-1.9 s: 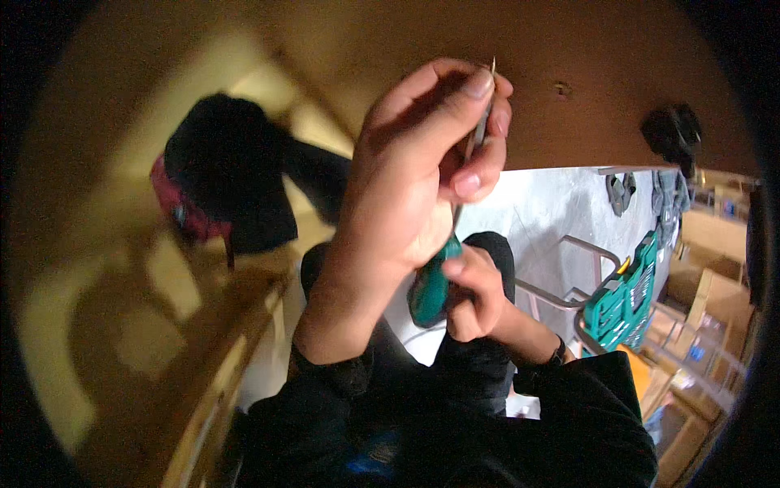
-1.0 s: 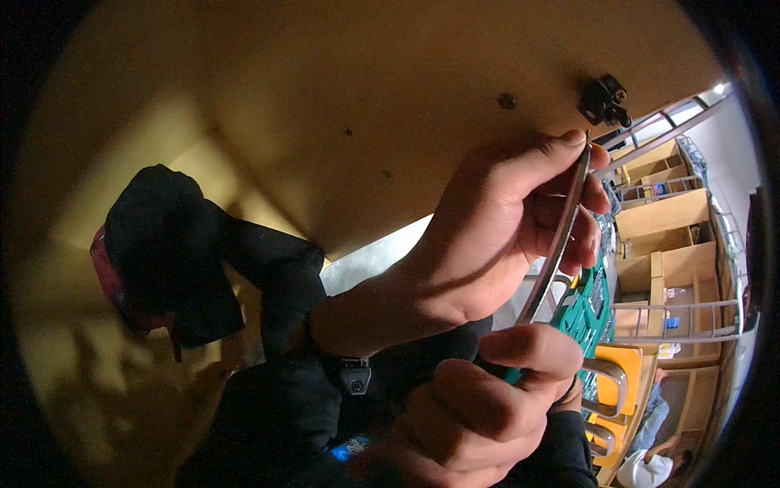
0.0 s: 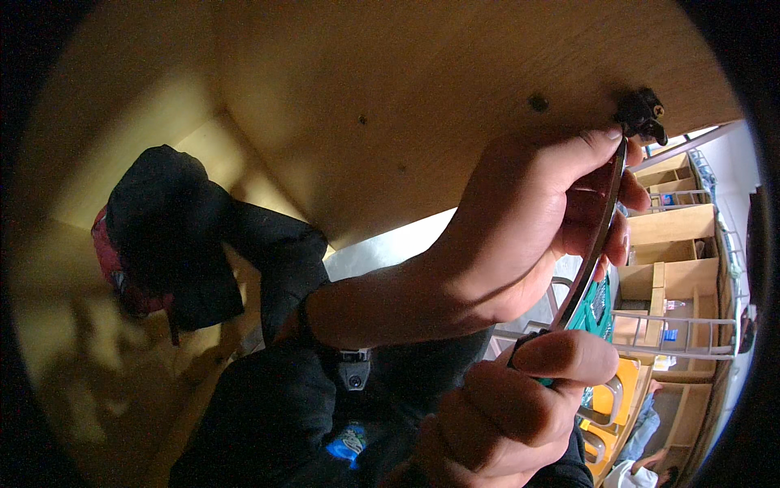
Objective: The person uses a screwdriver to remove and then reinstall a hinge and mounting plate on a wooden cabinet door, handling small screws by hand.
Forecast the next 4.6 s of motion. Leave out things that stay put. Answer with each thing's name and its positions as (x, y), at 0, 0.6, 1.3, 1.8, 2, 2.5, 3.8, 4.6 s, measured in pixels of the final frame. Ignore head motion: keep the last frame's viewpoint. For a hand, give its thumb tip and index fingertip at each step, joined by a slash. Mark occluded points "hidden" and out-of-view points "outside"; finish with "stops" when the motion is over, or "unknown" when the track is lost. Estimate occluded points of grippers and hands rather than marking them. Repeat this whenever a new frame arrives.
green-handled screwdriver: (555, 329) (542, 329) (549, 276) (513, 266) (517, 290) (500, 275) (529, 266) (540, 273)
left hand: (602, 121)/(635, 169) (587, 114)/(623, 159) (607, 111)/(635, 160) (577, 94)/(603, 150) (596, 98)/(606, 156) (593, 90)/(578, 126) (353, 449)/(280, 404) (338, 413)/(377, 453)
right hand: (431, 459)/(440, 442) (412, 450)/(424, 435) (375, 429)/(396, 408) (356, 433)/(367, 415) (380, 460)/(405, 435) (373, 461)/(345, 412) (501, 332)/(424, 250) (437, 396)/(377, 338)

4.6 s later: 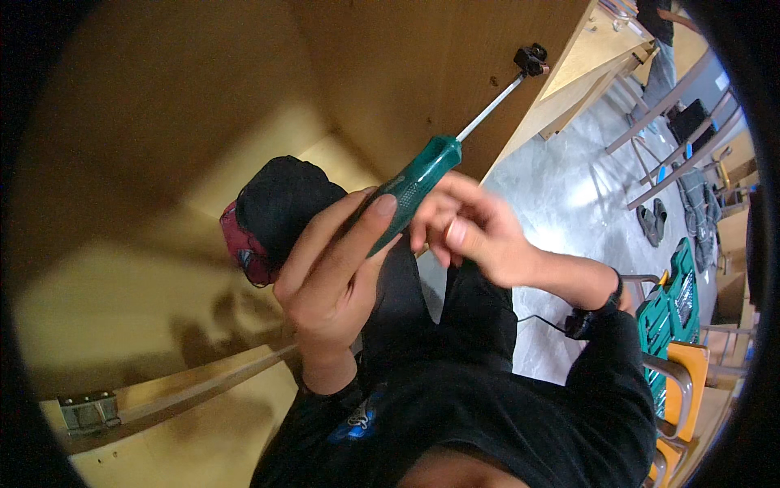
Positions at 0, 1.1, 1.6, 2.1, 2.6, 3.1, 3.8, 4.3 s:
green-handled screwdriver: (452, 145) (452, 148) (448, 146) (466, 147) (444, 138) (435, 136) (434, 141) (431, 148)
left hand: (384, 226)/(381, 192) (364, 232)/(375, 214) (389, 229)/(359, 192) (433, 215)/(386, 203) (394, 169)/(368, 174) (350, 159)/(356, 183) (373, 148)/(366, 162) (374, 152)/(366, 159)
right hand: (439, 233)/(412, 203) (439, 157)/(393, 174) (411, 161)/(371, 171) (443, 175)/(393, 167) (414, 149)/(395, 155) (409, 153)/(377, 146) (422, 127)/(392, 133) (426, 133)/(402, 140)

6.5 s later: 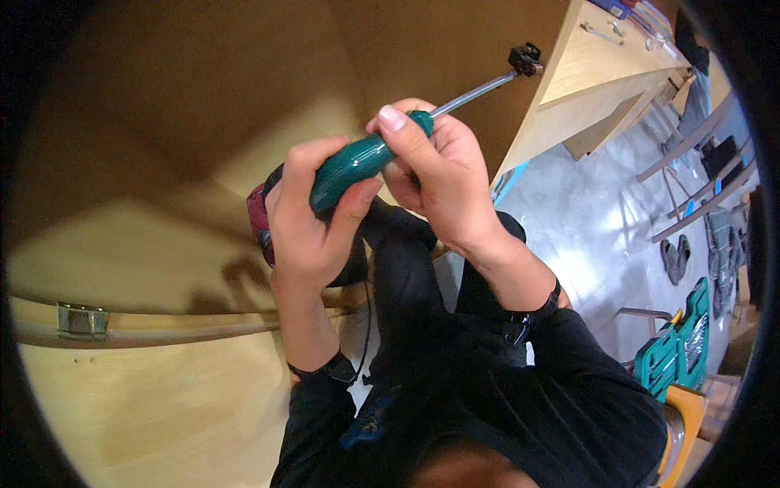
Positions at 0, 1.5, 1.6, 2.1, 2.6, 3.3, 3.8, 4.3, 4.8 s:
green-handled screwdriver: (427, 120) (421, 138) (415, 133) (415, 136) (425, 136) (387, 137) (377, 142) (380, 151) (376, 152)
left hand: (378, 176)/(344, 144) (400, 152)/(390, 158) (394, 147)/(385, 154) (363, 146)/(352, 166) (352, 140)/(367, 160) (329, 142)/(361, 165) (340, 171)/(326, 168) (322, 170)/(348, 182) (320, 171)/(345, 184)
right hand: (391, 112)/(380, 134) (437, 121)/(410, 121) (430, 112)/(401, 127) (399, 133)/(389, 134) (394, 135)/(391, 138) (380, 135)/(376, 146) (366, 148)/(358, 153) (381, 150)/(389, 180) (382, 146)/(380, 174)

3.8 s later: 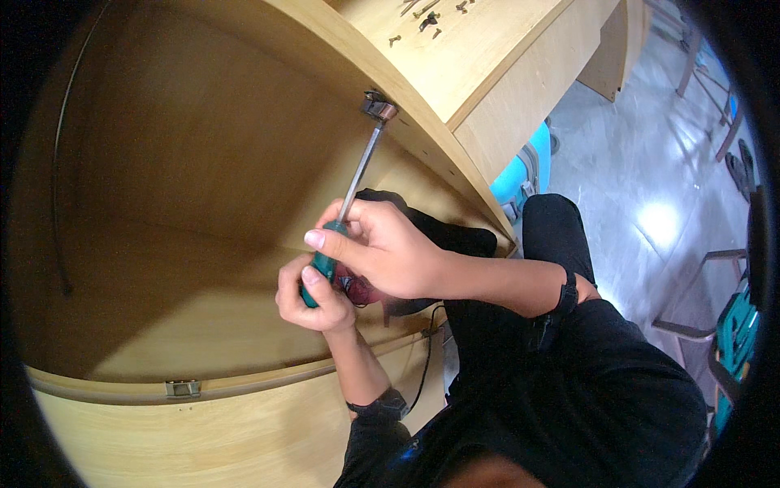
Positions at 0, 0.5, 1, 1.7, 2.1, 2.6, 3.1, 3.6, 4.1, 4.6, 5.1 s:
green-handled screwdriver: (339, 226) (347, 229) (348, 229) (336, 226) (333, 228) (315, 225) (306, 214) (302, 229) (345, 226) (342, 237) (351, 233)
left hand: (314, 265)/(314, 257) (311, 261)/(337, 260) (312, 260)/(337, 261) (295, 265)/(324, 270) (296, 265)/(319, 273) (275, 258)/(301, 270) (246, 242)/(285, 239) (249, 249)/(298, 262) (303, 244)/(328, 242) (294, 239)/(332, 248) (293, 249)/(325, 250)
right hand: (322, 243)/(325, 243) (330, 242)/(360, 253) (336, 233)/(357, 246) (322, 235)/(343, 246) (319, 237)/(341, 248) (300, 237)/(318, 250) (288, 232)/(300, 244) (282, 247)/(295, 251) (328, 227)/(343, 224) (325, 241)/(337, 244) (345, 226)/(334, 238)

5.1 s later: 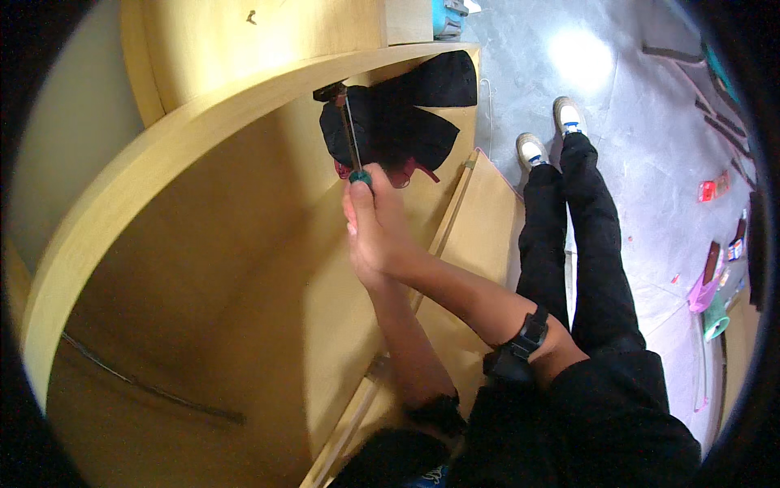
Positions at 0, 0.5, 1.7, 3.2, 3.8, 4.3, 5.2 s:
green-handled screwdriver: (360, 176) (349, 187) (353, 181) (368, 183) (365, 184) (363, 181) (375, 202)
left hand: (336, 234)/(354, 204) (355, 249)/(358, 222) (326, 186)/(351, 169) (359, 143)/(374, 152) (355, 143)/(366, 151) (351, 142)/(370, 152) (335, 136)/(357, 119)
right hand: (352, 179)/(352, 191) (355, 192)/(344, 197) (369, 190)/(353, 206) (366, 200)/(366, 189) (360, 196)/(353, 191) (368, 188)/(348, 194) (396, 197)/(378, 227)

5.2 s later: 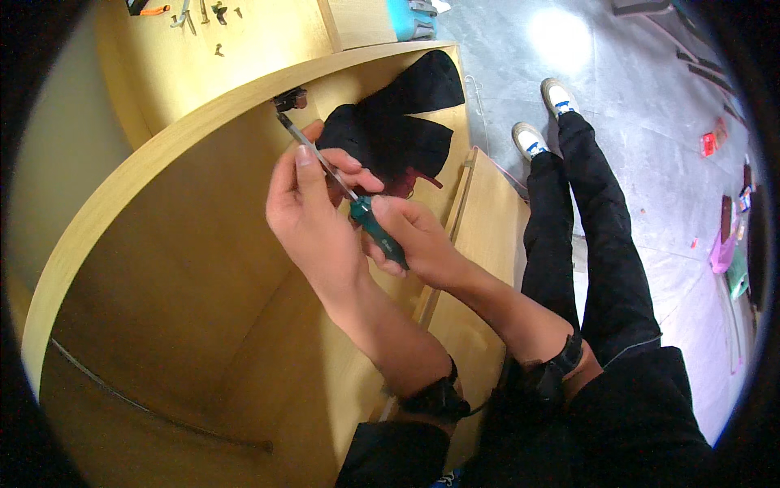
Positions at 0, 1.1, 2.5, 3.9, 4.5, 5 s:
green-handled screwdriver: (357, 204) (347, 209) (339, 207) (338, 207) (340, 222) (337, 216)
left hand: (307, 146)/(327, 128) (300, 143)/(305, 115) (299, 145)/(331, 152) (313, 135)/(329, 142) (315, 142)/(329, 153) (306, 127)/(326, 140)
right hand: (378, 197)/(368, 231) (366, 209)/(357, 242) (345, 228)/(336, 225) (344, 220)/(341, 229) (349, 238)/(346, 242) (363, 211)/(340, 250)

